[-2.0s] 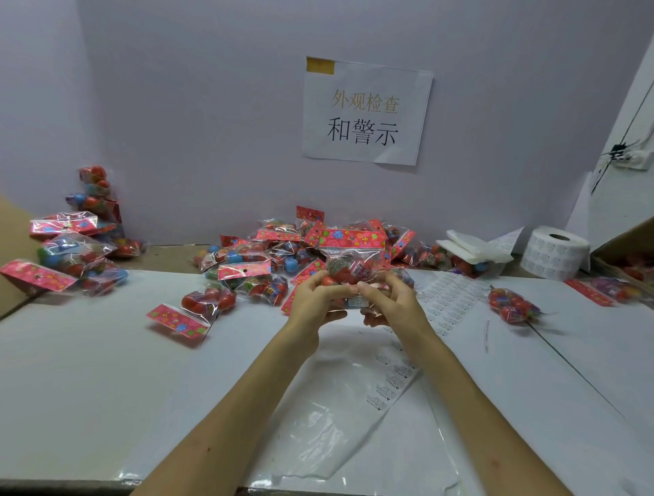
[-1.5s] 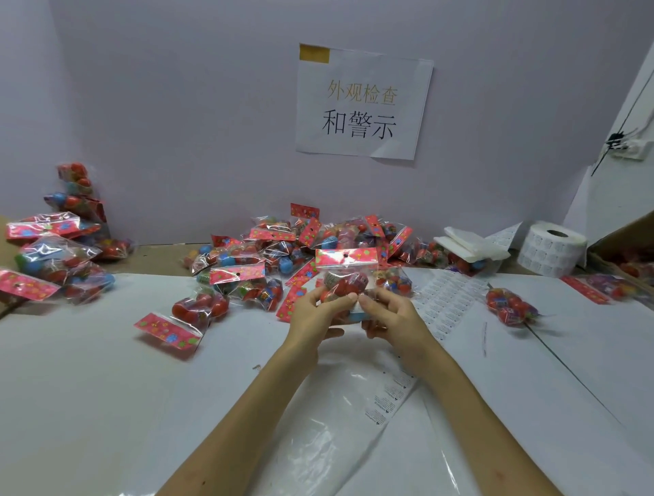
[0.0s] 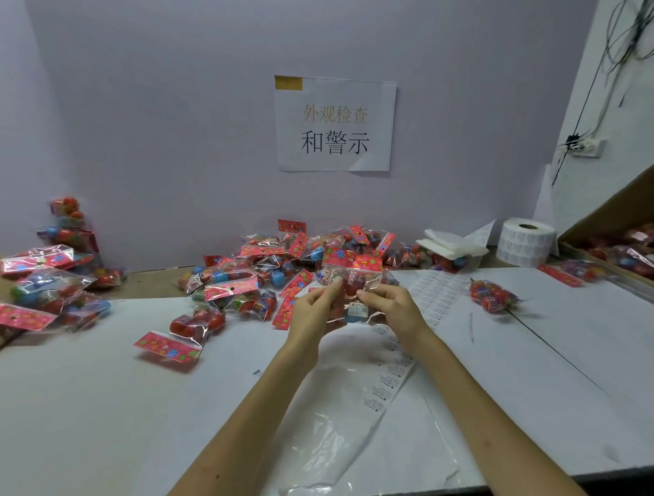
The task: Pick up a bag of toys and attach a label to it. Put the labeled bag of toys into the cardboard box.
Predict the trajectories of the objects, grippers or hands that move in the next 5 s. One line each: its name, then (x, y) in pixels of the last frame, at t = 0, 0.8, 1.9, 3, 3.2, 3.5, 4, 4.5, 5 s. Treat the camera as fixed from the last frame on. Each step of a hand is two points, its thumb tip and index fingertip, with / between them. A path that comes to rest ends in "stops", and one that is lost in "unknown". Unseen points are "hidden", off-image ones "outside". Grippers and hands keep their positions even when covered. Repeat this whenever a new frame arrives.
clear toy bag with red header: (352, 286) (355, 301) (367, 295) (374, 293) (384, 304) (549, 200) hidden hidden hidden
clear toy bag with red header: (388, 278) (388, 278) (388, 278) (388, 278) (388, 278) (388, 278) (388, 278) (381, 284) (338, 256)
left hand: (344, 281)/(349, 292) (344, 290)/(348, 299) (343, 309)/(348, 261) (345, 314)/(354, 261) (332, 303)/(336, 259) (328, 283)/(325, 262) (343, 308)/(349, 290) (346, 311)/(354, 292) (352, 280)/(353, 280)
right hand: (357, 292)/(353, 300) (353, 292)/(353, 295) (375, 284)/(369, 282) (382, 287)/(381, 287) (397, 284)/(391, 286) (546, 230)/(531, 230) (434, 256)/(428, 253) (376, 288)/(375, 277) (376, 262)/(366, 261)

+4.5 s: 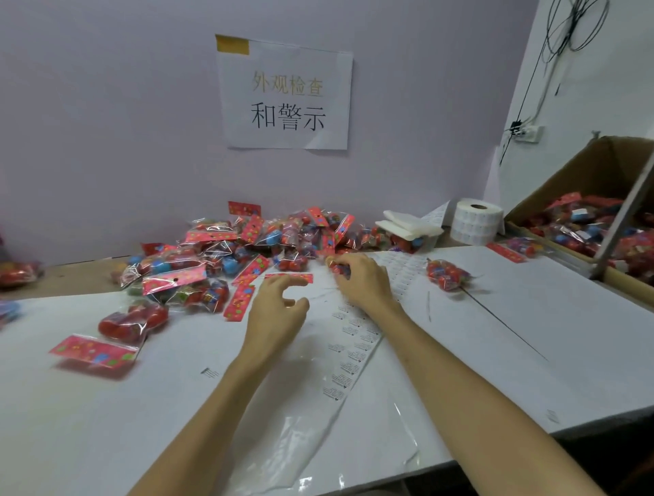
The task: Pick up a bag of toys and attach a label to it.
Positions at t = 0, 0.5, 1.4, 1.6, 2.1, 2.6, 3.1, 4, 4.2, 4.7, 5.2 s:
clear toy bag with red header: (340, 268) (293, 240) (275, 248) (270, 247) (269, 247) (274, 250) (304, 264) (316, 289) (338, 274) (292, 266) (301, 272)
left hand: (304, 298)/(312, 278) (309, 265)/(310, 265) (286, 263)/(290, 271) (282, 263)/(286, 270) (281, 261)/(286, 271) (285, 262)/(290, 272) (314, 271)/(307, 272) (316, 275)/(299, 269) (318, 274)/(293, 264) (301, 283)/(295, 270) (306, 277)/(293, 271)
right hand: (336, 272)/(334, 261) (335, 245)/(323, 245) (339, 259)/(331, 262) (346, 273)/(338, 276) (359, 292)/(352, 299) (385, 253)/(376, 250) (323, 275)/(318, 279) (325, 276)/(323, 277) (344, 268)/(344, 273) (331, 271)/(319, 267) (330, 272)/(328, 268)

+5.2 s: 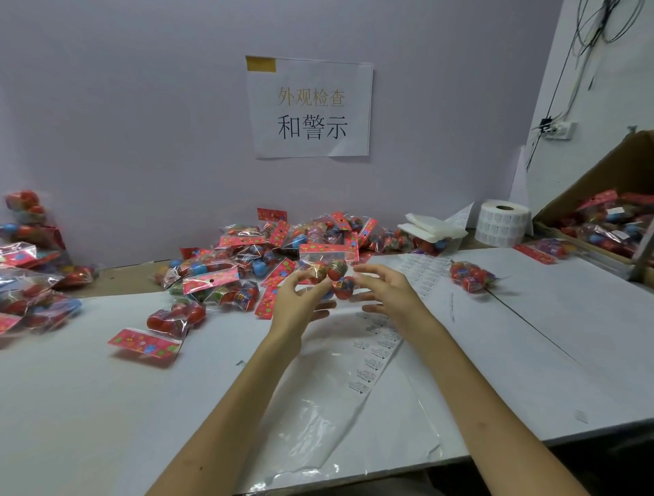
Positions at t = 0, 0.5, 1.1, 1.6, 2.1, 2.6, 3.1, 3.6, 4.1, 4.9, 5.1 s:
clear toy bag with red header: (326, 272) (323, 304) (312, 299) stops
backing strip of white labels: (372, 345) (373, 344) (369, 329) (368, 328) (369, 328) (368, 327) (368, 326) (393, 347) (362, 348) stops
small white label: hidden hidden hidden hidden hidden hidden hidden (395, 267) (347, 278) (343, 289) (347, 291)
left hand: (331, 277)/(318, 272) (320, 293)/(293, 261) (343, 315)/(348, 295) (342, 333)/(358, 307) (341, 330)/(355, 308) (343, 331)/(355, 308) (342, 330)/(354, 308) (348, 317)/(362, 316) (338, 276)/(350, 285) (334, 274)/(346, 279) (329, 282)/(339, 275)
right hand: (353, 272)/(352, 269) (352, 330)/(360, 299) (375, 293)/(379, 276) (375, 284)/(379, 275) (385, 277)/(383, 291) (376, 288)/(376, 277) (381, 277)/(376, 282) (395, 262)/(388, 271) (343, 287)/(348, 276) (351, 289)/(348, 278) (359, 294)/(351, 284)

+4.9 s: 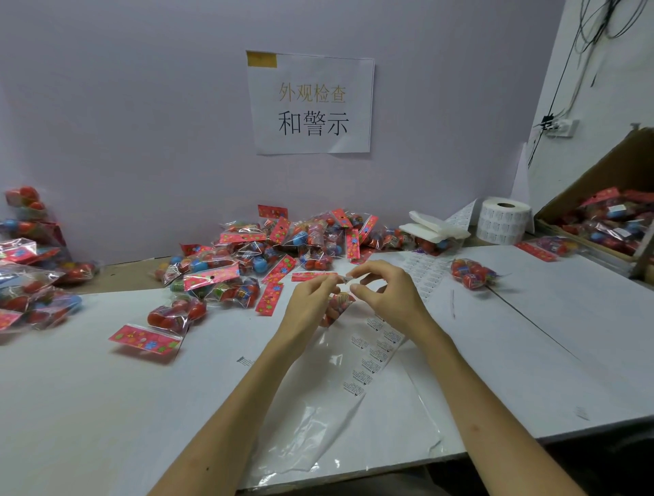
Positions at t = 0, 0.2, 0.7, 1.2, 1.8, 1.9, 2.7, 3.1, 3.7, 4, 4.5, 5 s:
clear toy bag with red header: (335, 307) (335, 307) (330, 303) (321, 301) (302, 260) (298, 256) (300, 256) (299, 258) (299, 258) (307, 255) (325, 258) (324, 262)
small white label: (344, 285) (348, 288) (356, 266) (337, 269) (344, 255) (344, 252) (330, 258) (329, 260) (329, 261) (338, 265) (352, 274) (348, 275)
left hand: (335, 271)/(347, 276) (330, 278)/(340, 272) (332, 294)/(320, 294) (324, 291)/(318, 289) (302, 283)/(296, 268) (301, 278)/(297, 268) (318, 270)/(310, 255) (317, 271)/(307, 257) (316, 272)/(307, 260) (321, 273)/(308, 256) (333, 283)/(327, 261) (336, 280)/(329, 262)
right hand: (352, 286)/(349, 274) (360, 291)/(352, 281) (361, 298)/(354, 267) (351, 314)/(336, 267) (359, 280)/(346, 258) (362, 276)/(345, 257) (355, 275)/(331, 260) (354, 274)/(332, 260) (351, 274)/(332, 257) (355, 263)/(353, 251) (360, 260)/(348, 267) (353, 263)/(346, 267)

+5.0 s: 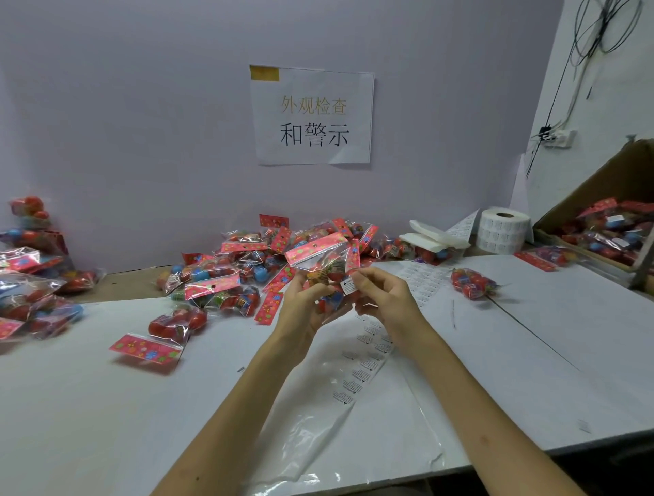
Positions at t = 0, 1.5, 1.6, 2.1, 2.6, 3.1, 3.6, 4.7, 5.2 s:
clear toy bag with red header: (325, 272) (323, 273) (324, 273) (330, 277) (334, 281) (335, 280) (332, 281) (346, 278) (354, 285)
small white label: (348, 285) (347, 289) (346, 290) (351, 296) (353, 304) (356, 299) (344, 291) (335, 297) (340, 297)
left hand: (337, 290)/(329, 271) (347, 303)/(331, 281) (347, 301)/(332, 280) (352, 308)/(336, 283) (351, 300)/(339, 280) (355, 301)/(343, 283) (338, 300)/(336, 282) (328, 280)/(328, 284) (336, 305)/(340, 273)
right hand: (354, 273)/(346, 277) (354, 291)/(342, 278) (348, 286)/(343, 277) (354, 283)/(346, 279) (354, 285)/(351, 292) (356, 280)/(352, 281) (351, 286)/(343, 274) (364, 278)/(362, 278) (390, 259)/(360, 276)

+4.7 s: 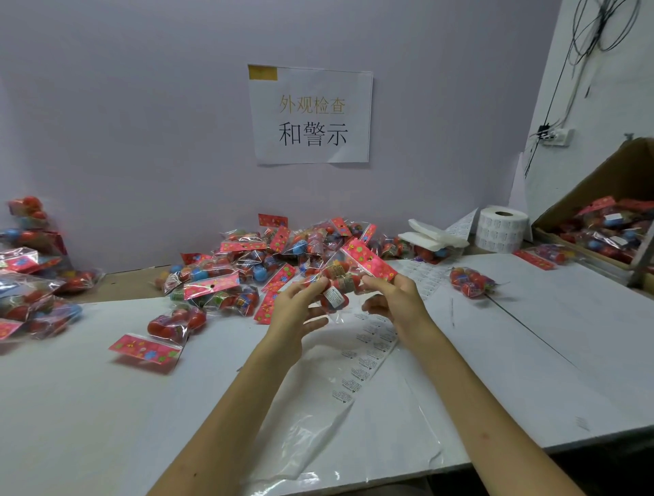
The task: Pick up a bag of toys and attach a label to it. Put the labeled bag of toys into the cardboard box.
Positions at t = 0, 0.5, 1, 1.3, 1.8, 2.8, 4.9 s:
clear toy bag with red header: (345, 277) (353, 284) (350, 267) (361, 289) (449, 222) hidden hidden
small white label: (334, 297) (339, 296) (343, 296) (330, 300) (429, 203) hidden hidden
bunch of clear toy bags: hidden hidden hidden hidden hidden (317, 256) (379, 252)
left hand: (327, 279)/(326, 283) (335, 304)/(339, 273) (332, 275)/(333, 280) (333, 272)/(339, 281) (327, 276)/(330, 271) (314, 288)/(321, 283) (295, 278)/(308, 291)
right hand: (363, 277)/(361, 277) (389, 258)/(359, 276) (382, 253)/(364, 262) (374, 260)/(362, 271) (459, 221)/(456, 220) (306, 274)/(316, 230) (371, 244)/(381, 236)

